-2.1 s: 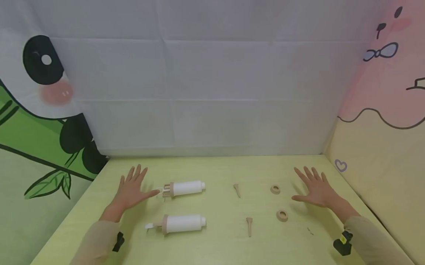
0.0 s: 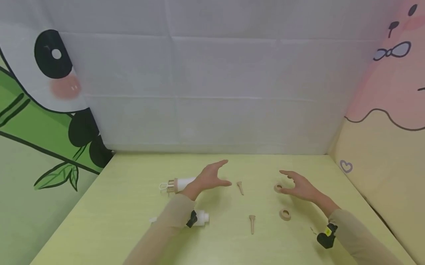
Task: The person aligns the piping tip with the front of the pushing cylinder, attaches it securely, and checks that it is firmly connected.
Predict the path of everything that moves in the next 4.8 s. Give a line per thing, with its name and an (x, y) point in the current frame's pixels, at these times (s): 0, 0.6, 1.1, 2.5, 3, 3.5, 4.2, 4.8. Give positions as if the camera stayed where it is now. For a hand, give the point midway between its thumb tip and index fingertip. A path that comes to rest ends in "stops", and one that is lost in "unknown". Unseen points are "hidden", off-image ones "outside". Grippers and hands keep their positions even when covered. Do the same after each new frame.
long beige piping tip: (240, 188) (240, 188) (240, 188) (241, 190) (241, 190) (240, 174) (223, 174) (217, 176)
left hand: (224, 172) (231, 173) (235, 176) (236, 186) (233, 183) (233, 169) (217, 167) (211, 169)
right hand: (273, 180) (272, 181) (272, 181) (274, 182) (271, 182) (270, 183) (270, 188) (271, 187)

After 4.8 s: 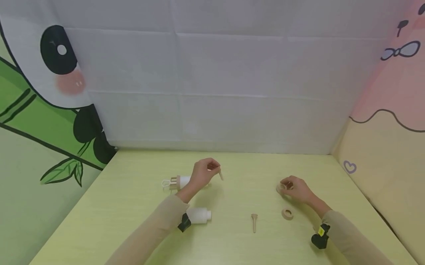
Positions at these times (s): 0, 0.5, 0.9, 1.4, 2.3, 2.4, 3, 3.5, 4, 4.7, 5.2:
long beige piping tip: (220, 174) (223, 175) (223, 175) (231, 175) (236, 176) (236, 176) (241, 176) (245, 178) (247, 178) (249, 180) (250, 182)
beige screw collar ring: (280, 188) (273, 183) (263, 181) (253, 180) (242, 179) stops
left hand: (214, 167) (217, 169) (216, 168) (221, 168) (227, 170) (228, 171) (232, 175) (233, 176) stops
right hand: (274, 186) (265, 182) (255, 181) (246, 180) (236, 180) stops

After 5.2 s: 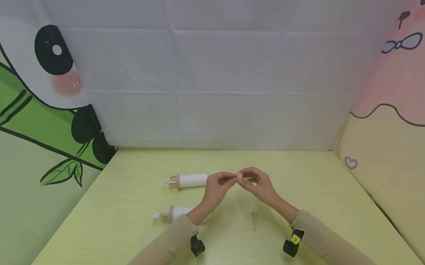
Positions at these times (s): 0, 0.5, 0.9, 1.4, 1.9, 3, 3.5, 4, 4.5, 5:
white piping cylinder with ring plunger: (191, 180) (191, 180) (191, 180) (191, 180) (191, 180) (191, 180) (190, 180) (190, 178) (196, 174) (205, 181)
left hand: (232, 177) (228, 174) (215, 170) (189, 169) (179, 172) (179, 180) (177, 183) (177, 180) (181, 177) (186, 181)

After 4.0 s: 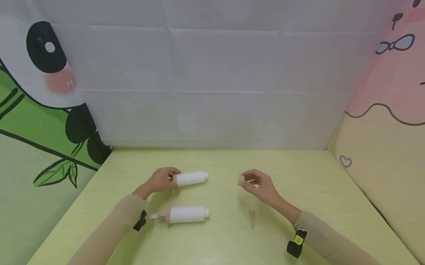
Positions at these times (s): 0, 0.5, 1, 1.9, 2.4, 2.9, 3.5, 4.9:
white piping cylinder with ring plunger: (189, 178) (195, 174) (204, 181) (210, 180) (215, 180) stops
left hand: (174, 180) (179, 176) (184, 181) (191, 181) (194, 181) stops

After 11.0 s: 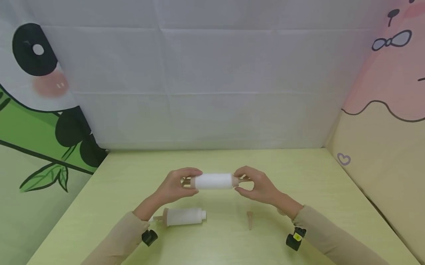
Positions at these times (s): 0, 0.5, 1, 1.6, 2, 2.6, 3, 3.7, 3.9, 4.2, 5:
white piping cylinder with ring plunger: (212, 181) (214, 182) (214, 181) (214, 181) (214, 181) (215, 183) (217, 182) (208, 177) (203, 176) (195, 174) (184, 178)
long beige piping tip: (245, 180) (247, 181) (248, 180) (249, 181) (248, 180) (249, 182) (251, 181) (241, 176) (236, 175) (227, 172) (212, 177)
beige screw collar ring: (236, 181) (237, 181) (238, 181) (239, 181) (238, 181) (239, 182) (241, 182) (231, 176) (225, 175) (217, 172) (204, 177)
left hand: (194, 183) (195, 184) (196, 184) (195, 184) (195, 184) (196, 185) (197, 184) (190, 179) (185, 177) (178, 175) (169, 178)
right hand: (229, 182) (230, 183) (231, 183) (232, 183) (231, 184) (233, 184) (234, 184) (236, 179) (237, 179) (238, 180) (242, 183)

